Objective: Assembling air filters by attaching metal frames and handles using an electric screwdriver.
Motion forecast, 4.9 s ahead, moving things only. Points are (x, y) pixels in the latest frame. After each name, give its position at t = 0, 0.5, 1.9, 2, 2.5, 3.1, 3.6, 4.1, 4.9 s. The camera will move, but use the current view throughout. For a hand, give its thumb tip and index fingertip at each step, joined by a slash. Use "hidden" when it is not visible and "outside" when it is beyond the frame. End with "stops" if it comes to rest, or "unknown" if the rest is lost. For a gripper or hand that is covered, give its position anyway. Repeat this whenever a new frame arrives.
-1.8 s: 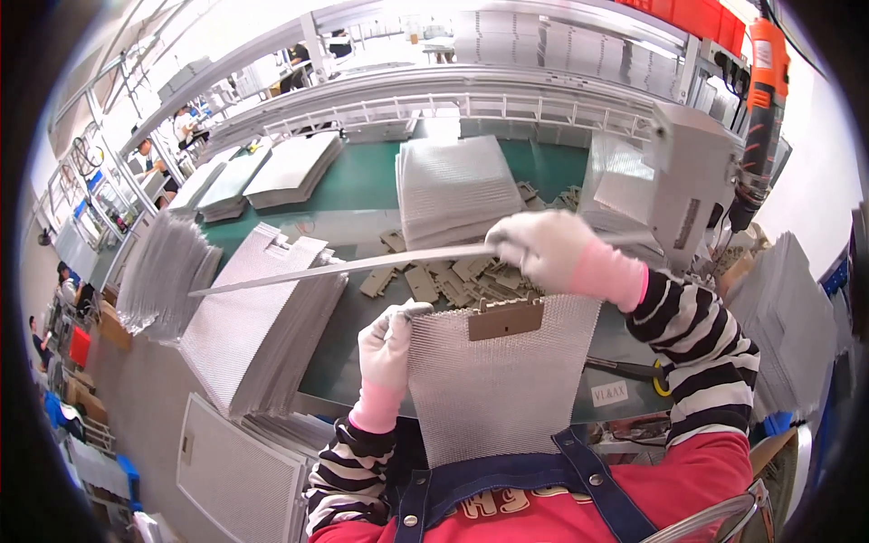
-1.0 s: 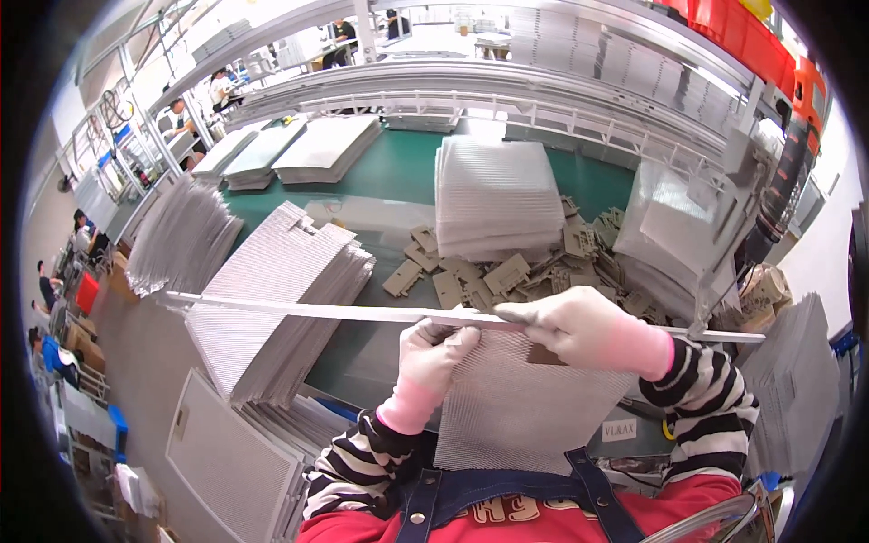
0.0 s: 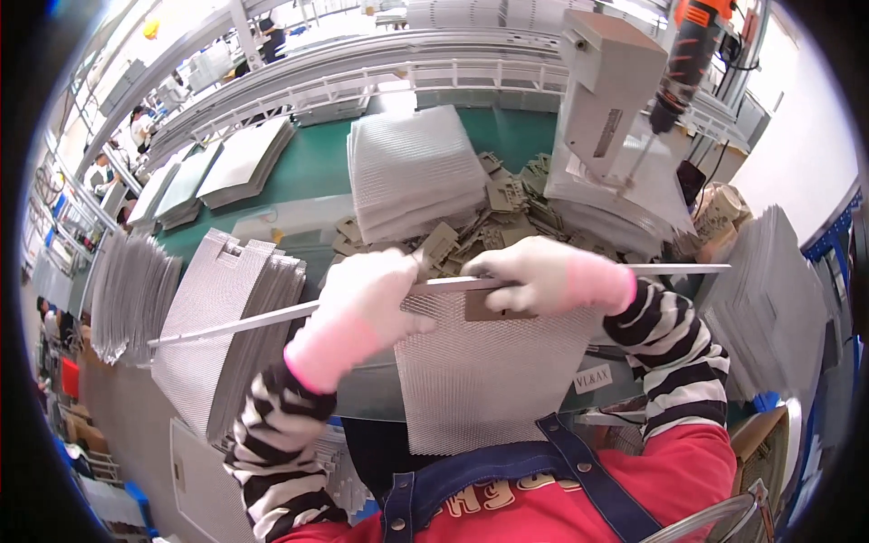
metal mesh filter panel with handle: (489, 367) (483, 364) (464, 380) (465, 366) (477, 396) (494, 361) (495, 357) (472, 346) (360, 267)
long metal frame strip: (441, 286) (473, 278) (410, 305) (409, 270) (375, 288) (446, 239) (448, 233) (399, 244) (184, 314)
left hand: (420, 313)/(408, 271) (529, 283)/(511, 271) (427, 323)/(397, 312) (444, 290)/(406, 283) (355, 363)/(342, 362) (402, 412)/(404, 404) (410, 453)/(410, 450) (414, 484)/(420, 485) (432, 416)/(423, 400)
right hand: (505, 297)/(489, 274) (561, 282)/(557, 267) (546, 410)/(546, 396) (564, 400)/(562, 388) (573, 407)/(566, 391) (585, 410)/(583, 398) (586, 400)/(584, 390) (573, 426)/(575, 408) (579, 244)/(571, 209)

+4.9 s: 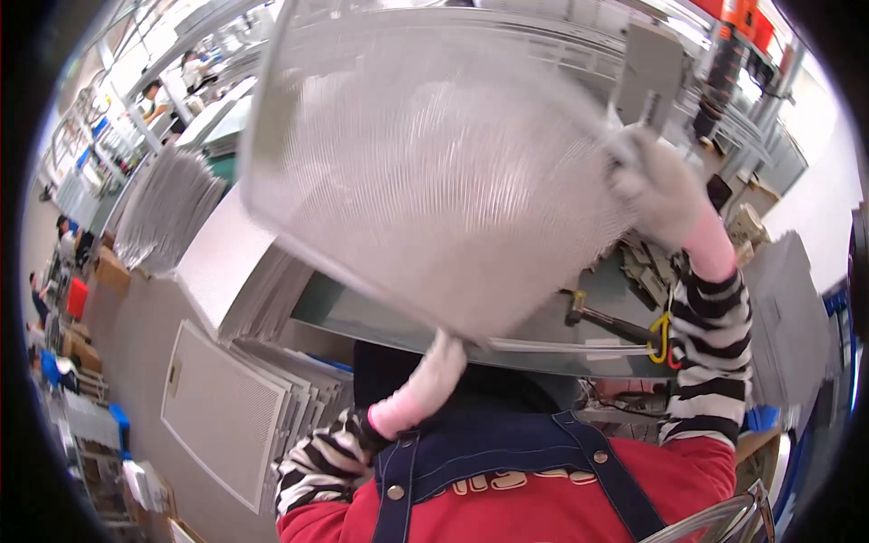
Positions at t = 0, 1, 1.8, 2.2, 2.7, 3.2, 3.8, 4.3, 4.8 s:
metal mesh filter panel with handle: (428, 176) (492, 334) (469, 342) (485, 347) (483, 336) (480, 344) (457, 344) (545, 275) (534, 301)
long metal frame strip: (248, 183) (352, 303) (337, 320) (355, 317) (353, 313) (351, 320) (319, 323) (414, 347) (491, 387)
left hand: (454, 346)/(449, 329) (454, 284)/(456, 262) (454, 289)/(420, 273) (503, 291)/(491, 270) (523, 287)/(506, 271) (530, 321)/(541, 256) (522, 295)/(502, 269) (523, 255)/(494, 213) (455, 237)/(461, 231)
right hand: (619, 182)/(615, 158) (593, 287)/(558, 273) (544, 283)/(548, 271) (566, 288)/(548, 278) (556, 287)/(570, 276) (562, 289)/(563, 299) (644, 456)/(629, 454) (655, 331)/(647, 310) (614, 249)/(624, 210)

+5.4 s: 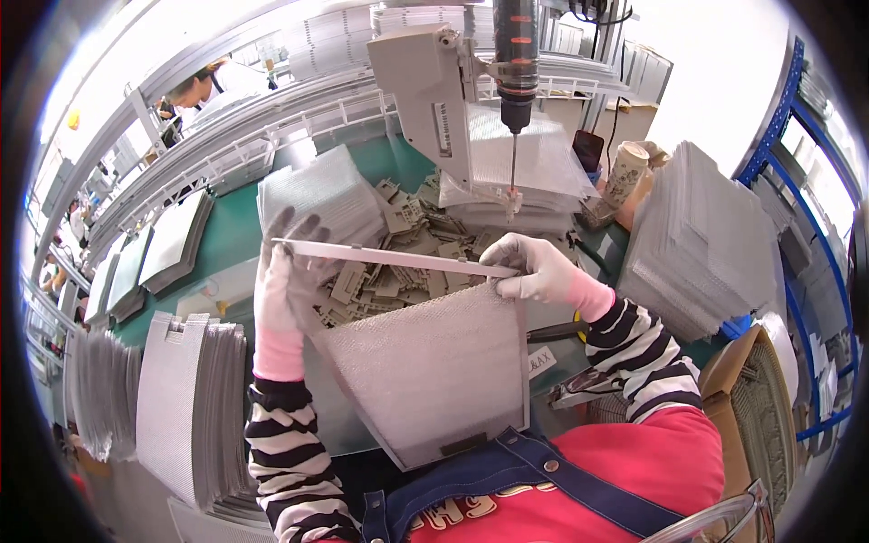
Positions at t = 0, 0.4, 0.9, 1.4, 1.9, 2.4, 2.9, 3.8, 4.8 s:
metal mesh filter panel with handle: (432, 373) (429, 369) (444, 377) (447, 378) (460, 398) (343, 370) (296, 377) (316, 338) (357, 316)
long metal frame strip: (428, 462) (425, 465) (425, 464) (414, 460) (414, 470) (216, 446) (205, 351) (226, 306) (259, 286)
small hammer: (554, 333) (554, 333) (554, 333) hidden hidden hidden (530, 334) (486, 277) (541, 339)
orange electric screwdriver with screw feeder: (516, 57) (516, 57) (516, 57) (516, 57) (516, 57) (516, 57) (516, 57) (516, 57) (476, 57)
left hand: (278, 248)/(290, 220) (286, 314)/(298, 301) (324, 315)/(335, 313) (364, 355)/(339, 324) (406, 368)/(389, 346) (322, 367)/(246, 316) (429, 387)/(381, 382) (466, 330)/(434, 309) (506, 288)/(495, 284)
right hand: (499, 294)/(483, 261) (502, 301)/(490, 261) (417, 332)/(399, 318) (411, 337)/(398, 321) (430, 363)/(427, 349) (395, 373)/(395, 346) (498, 346)/(490, 317) (510, 290)/(478, 275) outside

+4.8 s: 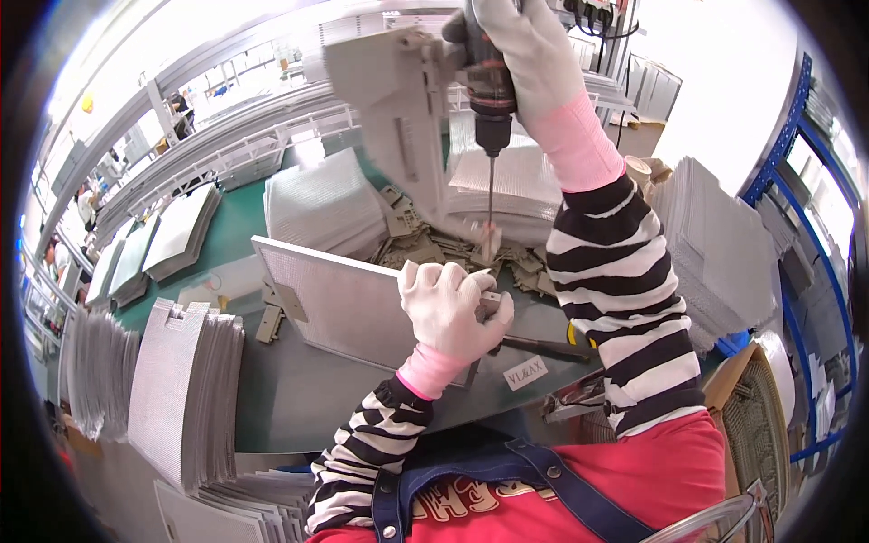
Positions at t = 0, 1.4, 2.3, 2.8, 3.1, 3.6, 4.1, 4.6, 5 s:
metal mesh filter panel with handle: (360, 310) (359, 307) (300, 338) (463, 389) (466, 392) (479, 403) (489, 401) (482, 396) (464, 384)
long metal frame strip: (267, 271) (271, 270) (187, 284) (428, 335) (369, 351) (372, 359) (373, 366) (381, 356) (409, 331)
orange electric screwdriver with screw feeder: (489, 68) (539, 97) (567, 87) (515, 108) (470, 115) (477, 109) (487, 124) (515, 172) (494, 109)
left hand: (508, 293)/(497, 289) (517, 301)/(508, 293) (155, 344)/(169, 311) (449, 360)/(422, 335) (478, 349)/(444, 340) (489, 358)/(460, 344) (490, 368)/(461, 356) (493, 359)/(483, 326) (422, 352)/(378, 307)
right hand: outside (614, 72)/(491, 99) (576, 51)/(559, 40) (541, 29)/(486, 51) (489, 11)/(451, 39) outside/(459, 23) (552, 37)/(469, 63) (574, 143)/(502, 122) (532, 58)/(508, 56)

